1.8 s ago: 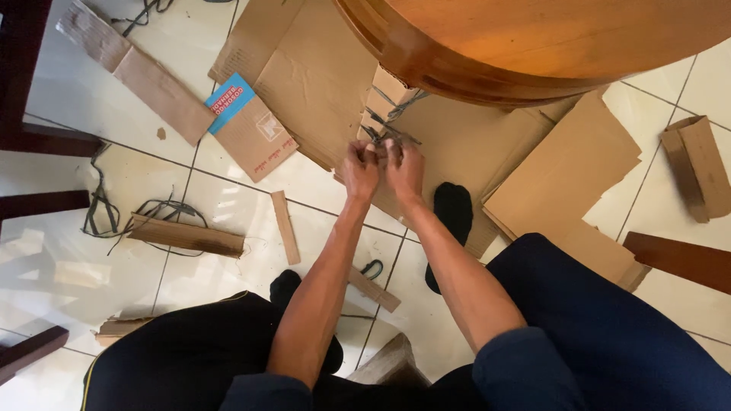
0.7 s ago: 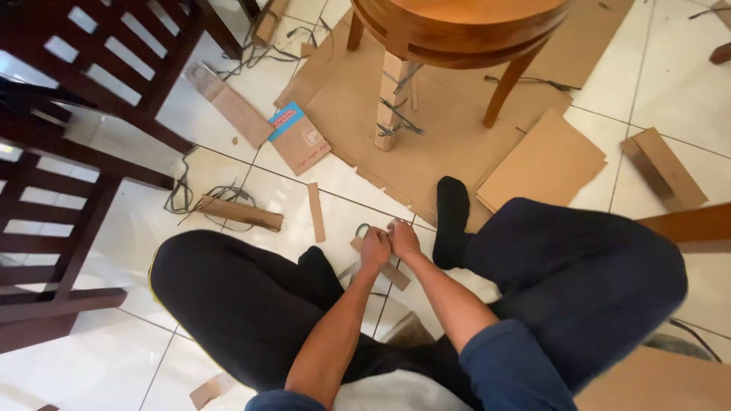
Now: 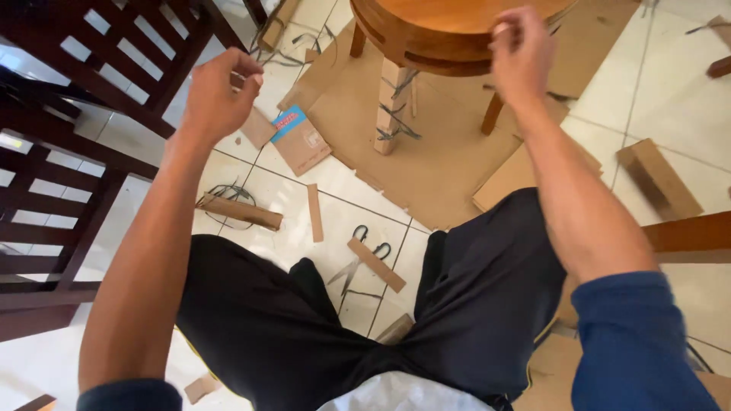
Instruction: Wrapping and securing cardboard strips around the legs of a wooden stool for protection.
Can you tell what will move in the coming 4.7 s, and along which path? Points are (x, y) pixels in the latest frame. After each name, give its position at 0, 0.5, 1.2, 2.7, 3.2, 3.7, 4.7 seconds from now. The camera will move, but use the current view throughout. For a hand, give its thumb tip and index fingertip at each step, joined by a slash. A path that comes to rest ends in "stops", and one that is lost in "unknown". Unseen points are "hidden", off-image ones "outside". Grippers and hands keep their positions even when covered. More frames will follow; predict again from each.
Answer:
left hand: (255, 82)/(258, 75) (269, 105)/(272, 97) (276, 112)/(278, 108) (248, 122)/(257, 115) (230, 130)/(236, 124) stops
right hand: (496, 24)/(492, 21) (489, 50)/outside (485, 64)/(502, 3) (497, 62)/(509, 21) (497, 60)/(511, 10) (496, 59)/(513, 9) (488, 64)/(499, 8)

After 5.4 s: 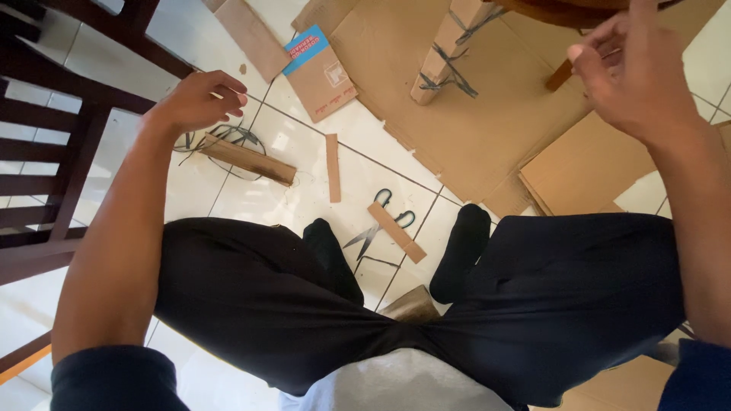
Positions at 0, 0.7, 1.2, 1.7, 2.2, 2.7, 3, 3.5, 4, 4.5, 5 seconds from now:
rolled cardboard sleeve: hidden hidden hidden hidden hidden hidden hidden outside outside (259, 95) (375, 112)
black string: hidden hidden hidden hidden hidden hidden hidden hidden (288, 5) (304, 63) (320, 92)
left hand: (231, 105)/(240, 95) (229, 153)/(232, 154) (280, 198)/(282, 181) (317, 199)/(319, 188) (353, 199)/(355, 189) (334, 135)/(327, 121) (318, 54)/(308, 39) outside (215, 1)/outside (254, 37)/(258, 26) (346, 54)/(342, 6)
right hand: (580, 52)/(607, 2) (448, 220)/(428, 184) (430, 233)/(419, 206) (502, 182)/(514, 164) (545, 199)/(581, 218) (430, 173)/(439, 151) (380, 135)/(382, 112) (380, 122)/(386, 97) (378, 136)/(376, 108) (376, 112)/(370, 87) (377, 128)/(375, 101)

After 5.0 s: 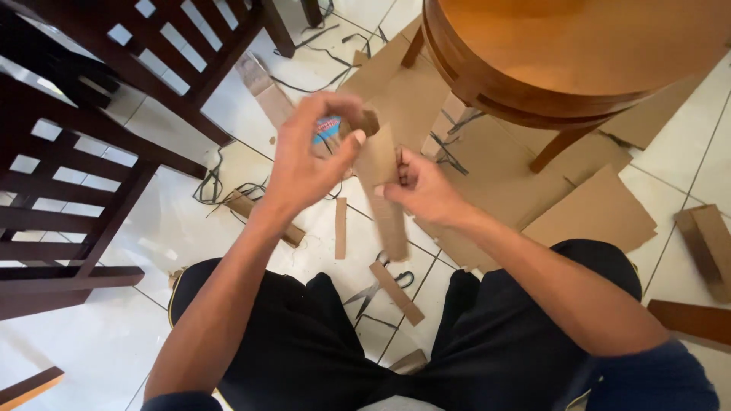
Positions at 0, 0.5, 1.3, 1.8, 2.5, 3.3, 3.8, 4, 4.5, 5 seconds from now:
round wooden stool: (565, 57) (565, 57) (565, 57) (565, 57) (565, 57) (565, 57) (565, 57) (565, 57) (592, 70) (620, 61)
rolled cardboard sleeve: (382, 183) (385, 187) (390, 190) (397, 188) (399, 152) (562, 142) (424, 193) (394, 186) (351, 71) (414, 92)
black string: (330, 154) (342, 179) (321, 171) (308, 167) stops
left hand: (362, 140)/(362, 106) (345, 136)/(338, 154) (361, 145)/(359, 124) (244, 108)/(186, 100) (390, 173)/(372, 154) (525, 146)/(517, 144) (416, 199)/(418, 186) (375, 186)/(389, 174) (318, 17)/(347, 26) (395, 34)/(399, 34)
right hand: (381, 194)/(380, 171) (385, 184)/(388, 160) (403, 187)/(391, 163) (417, 177)/(393, 149) (427, 162)/(434, 137) (598, 145)/(609, 133) (614, 155)/(613, 147) (603, 160)/(606, 149) (652, 80)/(620, 83) (677, 97)/(645, 81)

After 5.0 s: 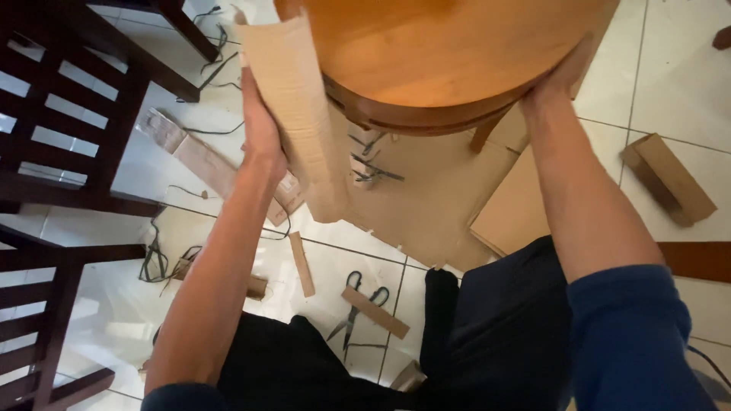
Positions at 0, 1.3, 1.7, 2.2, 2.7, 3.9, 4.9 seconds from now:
round wooden stool: (440, 57) (444, 100) (444, 93) (419, 88) (412, 99) (381, 91) (372, 86)
rolled cardboard sleeve: (297, 114) (277, 123) (246, 225) (232, 258) (254, 244) (301, 170) (265, 176)
narrow cardboard strip: (302, 264) (302, 264) (302, 264) (302, 264) (302, 264) (263, 236) (261, 227)
left hand: (244, 71)/(266, 59) (206, 85)/(239, 72) (199, 199)/(225, 199) (184, 253)/(212, 251) (261, 222)/(229, 231) (319, 183)/(293, 158) (276, 160)/(249, 158)
right hand: (557, 44)/(529, 33) (530, 138)/(523, 116) (494, 139)/(504, 115) (452, 148)/(493, 122) (449, 154)/(484, 124) (431, 169)/(469, 154) (429, 168)/(461, 154)

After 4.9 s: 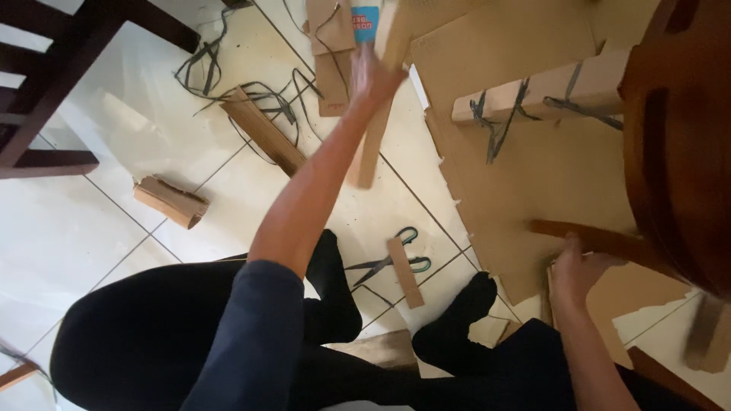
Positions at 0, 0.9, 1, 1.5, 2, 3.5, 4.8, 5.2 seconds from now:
round wooden stool: (680, 148) (704, 170) (707, 172) outside outside stops
rolled cardboard sleeve: (383, 86) (333, 18) stops
black string: (311, 97) (311, 97) (311, 97) (347, 135) (464, 192) (440, 169) outside (711, 227)
cardboard sheet with blue printed side: hidden hidden hidden hidden hidden (577, 375) outside (677, 312)
left hand: (404, 70)/(374, 39) (290, 96)/(279, 91) (300, 112)/(279, 96) (365, 177)/(352, 152) (487, 195)/(510, 187) (452, 170)/(452, 156) outside (617, 308)/(599, 300)
right hand: (576, 237)/(617, 247) (587, 240)/(629, 258) (586, 240)/(631, 254) (583, 228)/(638, 239) (575, 233)/(578, 222) (568, 317)/(571, 333) outside (713, 407)/(700, 358)

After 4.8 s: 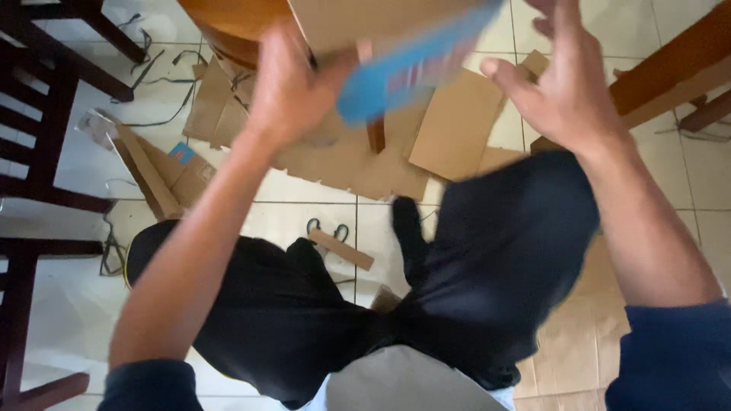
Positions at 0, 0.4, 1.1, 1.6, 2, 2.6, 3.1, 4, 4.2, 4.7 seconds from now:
black string: (311, 63) (392, 64) (221, 221) (347, 160) (336, 133) (337, 141) (339, 150) (355, 144) (353, 144) hidden
cardboard sheet with blue printed side: (400, 51) (409, 117) (421, 175) (373, 119) (376, 106) (374, 109) (359, 110) (366, 106) (364, 112) (367, 132)
left hand: (362, 51)/(359, 39) (380, 149)/(377, 155) (248, 215)/(236, 209) (345, 131)/(328, 139) (347, 118)/(346, 118) (351, 129)/(343, 135) (336, 132)/(328, 135) (373, 143)/(338, 117) (369, 146)/(339, 121) (367, 153)/(354, 147)
right hand: (488, 64)/outside (417, 139)/(440, 123) (454, 167)/(450, 159) (406, 93)/(404, 84) (403, 83)/(422, 68) (392, 102)/(417, 74) (350, 113)/(386, 62) (353, 106)/(362, 76) (350, 108)/(367, 83) (353, 130)/(361, 108)

